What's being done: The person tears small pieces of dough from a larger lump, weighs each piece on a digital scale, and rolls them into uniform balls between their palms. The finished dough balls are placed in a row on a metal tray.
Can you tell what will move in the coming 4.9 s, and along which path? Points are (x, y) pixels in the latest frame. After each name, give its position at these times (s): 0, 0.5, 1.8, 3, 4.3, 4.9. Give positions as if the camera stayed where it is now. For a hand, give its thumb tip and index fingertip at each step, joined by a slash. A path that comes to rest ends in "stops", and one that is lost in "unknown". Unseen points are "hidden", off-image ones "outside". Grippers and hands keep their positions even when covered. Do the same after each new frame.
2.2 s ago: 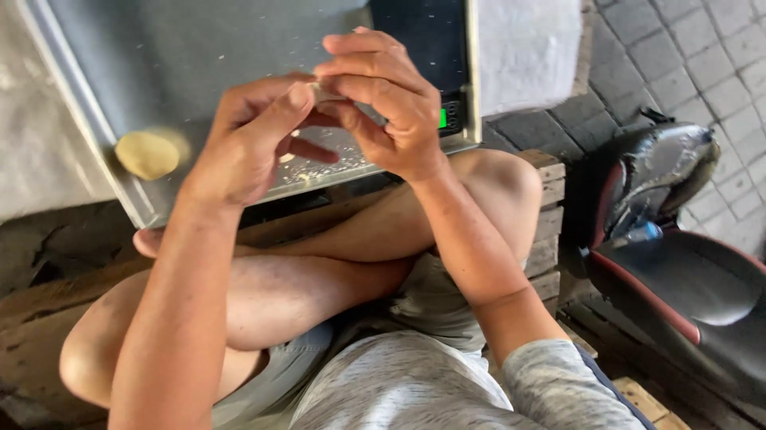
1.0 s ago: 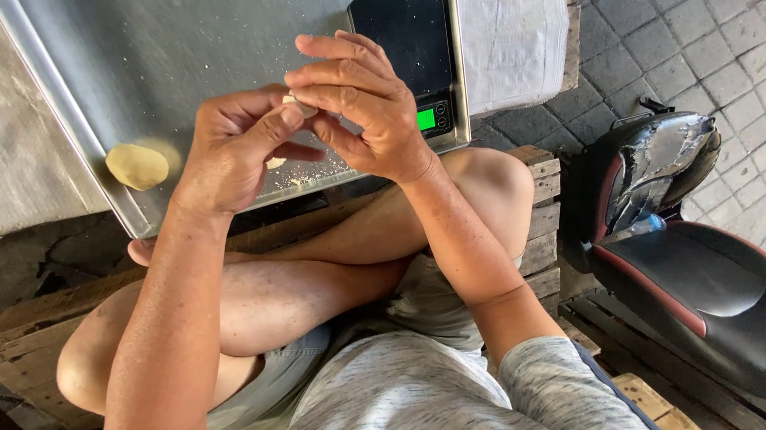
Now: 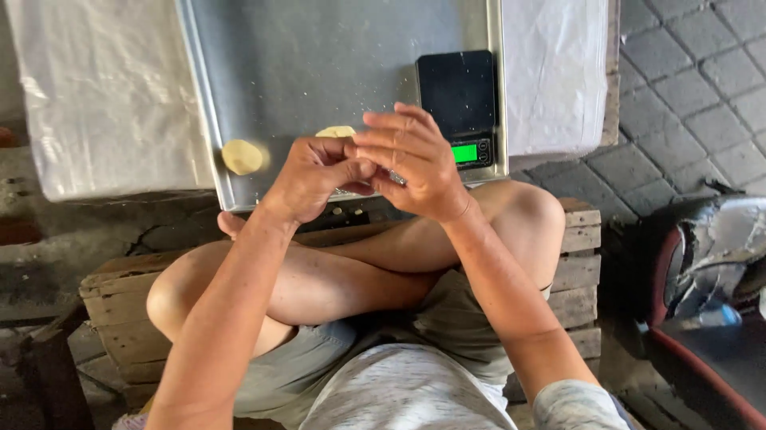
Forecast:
left hand: (375, 164)/(371, 168) (357, 167)/(358, 164) (381, 164)/(384, 170) (390, 177)/(381, 170) (396, 174)/(391, 168) (393, 177)/(390, 177)
right hand: (356, 169)/(354, 153) (374, 177)/(372, 164) (374, 163)/(376, 157) (364, 170)/(365, 163) (371, 167)/(376, 159) (366, 174)/(365, 163)

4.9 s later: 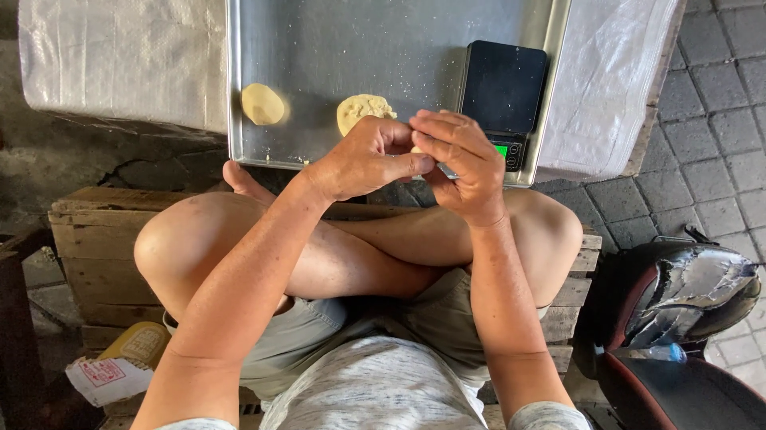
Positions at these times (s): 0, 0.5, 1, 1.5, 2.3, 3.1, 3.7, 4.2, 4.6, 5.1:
left hand: (434, 163)/(428, 162) (438, 167)/(431, 159) (435, 169)/(430, 160) (434, 162)/(428, 152) (434, 162)/(430, 152) (432, 155)/(427, 151) (438, 154)/(435, 141) (433, 156)/(431, 158) (428, 149)/(425, 153) (435, 151)/(432, 157)

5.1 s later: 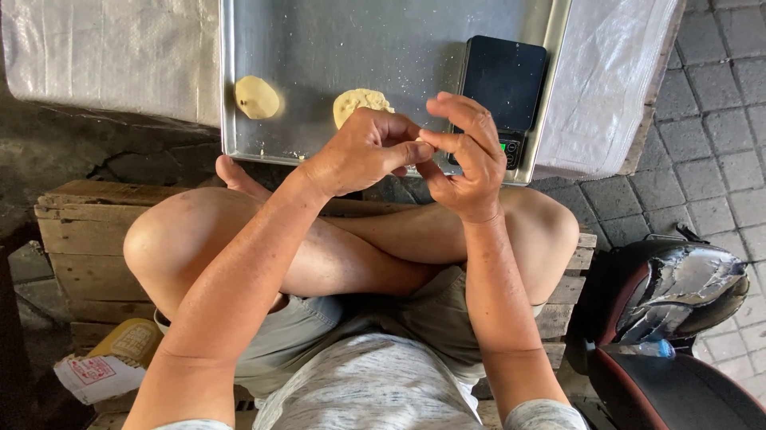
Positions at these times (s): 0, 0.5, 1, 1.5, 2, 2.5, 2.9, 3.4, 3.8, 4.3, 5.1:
left hand: (435, 149)/(431, 155) (327, 86)/(355, 38) (273, 56)/(353, 13) (296, 70)/(359, 10) (254, 65)/(366, 6) (255, 41)/outside (265, 59)/(360, 4) (265, 66)/(382, 18) (273, 49)/outside (313, 92)/(385, 40) (280, 58)/(396, 33)
right hand: (411, 137)/(419, 132) (356, 214)/(338, 109) (304, 219)/(321, 85) (357, 127)/outside (336, 139)/(367, 5) (286, 217)/(289, 84) (350, 130)/(386, 18) (341, 131)/(375, 25) (326, 151)/(355, 47) (272, 235)/(271, 57) (277, 181)/(295, 41)

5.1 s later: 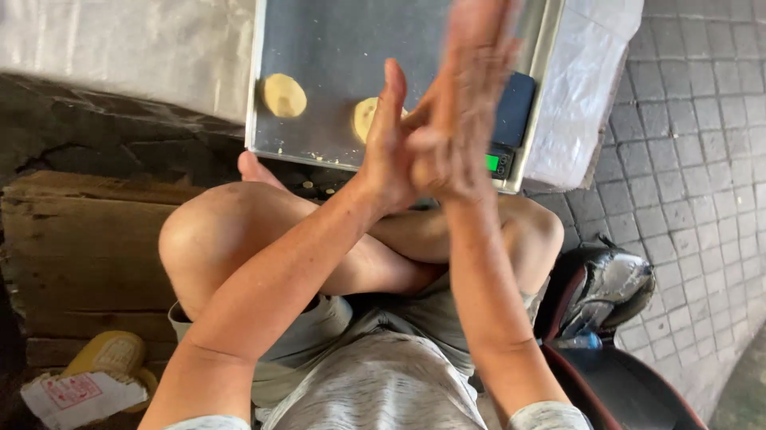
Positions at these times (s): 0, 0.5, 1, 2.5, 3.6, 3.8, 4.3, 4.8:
small oval dough piece: hidden hidden hidden hidden (419, 86) (427, 79) (406, 105) (429, 74)
left hand: (386, 65)/(481, 56) (371, 49)/(455, 29) (381, 55)/(475, 41) (377, 55)/(470, 34) (347, 41)/(425, 10) (356, 38)/(426, 6) (346, 33)/(431, 9) (353, 38)/outside
right hand: (397, 174)/(441, 54) (402, 171)/(448, 62) (438, 135)/(483, 20) (451, 70)/(481, 7) (429, 97)/(438, 75) (435, 93)/(430, 80) (435, 114)/(436, 102) (427, 88)/(429, 73)

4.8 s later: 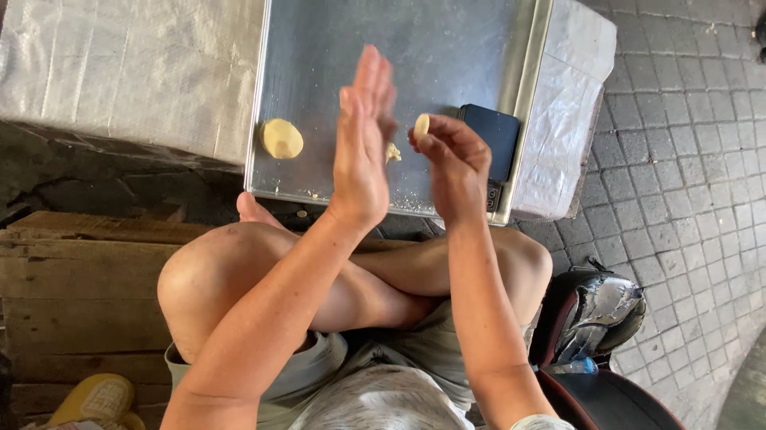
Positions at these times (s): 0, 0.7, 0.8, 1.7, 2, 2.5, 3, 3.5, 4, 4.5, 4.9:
small oval dough piece: (421, 125) outside outside hidden hidden outside outside hidden hidden hidden hidden
left hand: (353, 103)/(377, 53) (486, 199)/(488, 132) (483, 194)/(487, 131) (415, 143)/(436, 134) (379, 167)/(370, 159) (380, 177)/(374, 170) (371, 184)/(374, 163) (387, 189)/(380, 162) (393, 189)/(382, 165) (389, 193)/(378, 162) (385, 190)/(371, 167)
right hand: (420, 137)/(421, 122) outside outside (414, 167)/(413, 166) (391, 165)/(393, 151) (385, 160)/(390, 159) (397, 163)/(402, 167) (480, 161)/(480, 158) (534, 150)/(524, 149) (395, 168)/(395, 173) (388, 158)/(397, 171)

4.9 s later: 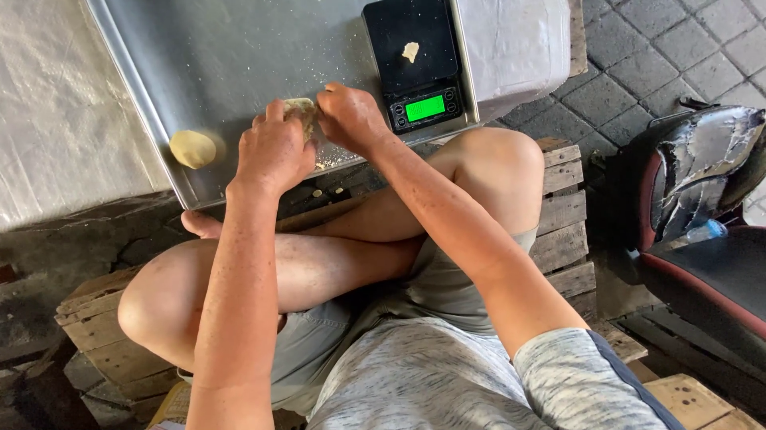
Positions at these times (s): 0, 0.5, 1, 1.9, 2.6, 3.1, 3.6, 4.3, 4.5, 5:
right hand: (313, 109)/(331, 118) (366, 65)/(370, 65) (424, 47)/(409, 61) (488, 2)/(479, 13) (465, 13)/(456, 19) (453, 19)/(447, 28) (406, 50)/(406, 37) (411, 40)/(416, 38) (420, 41)/(422, 33) (444, 25)/(444, 33)

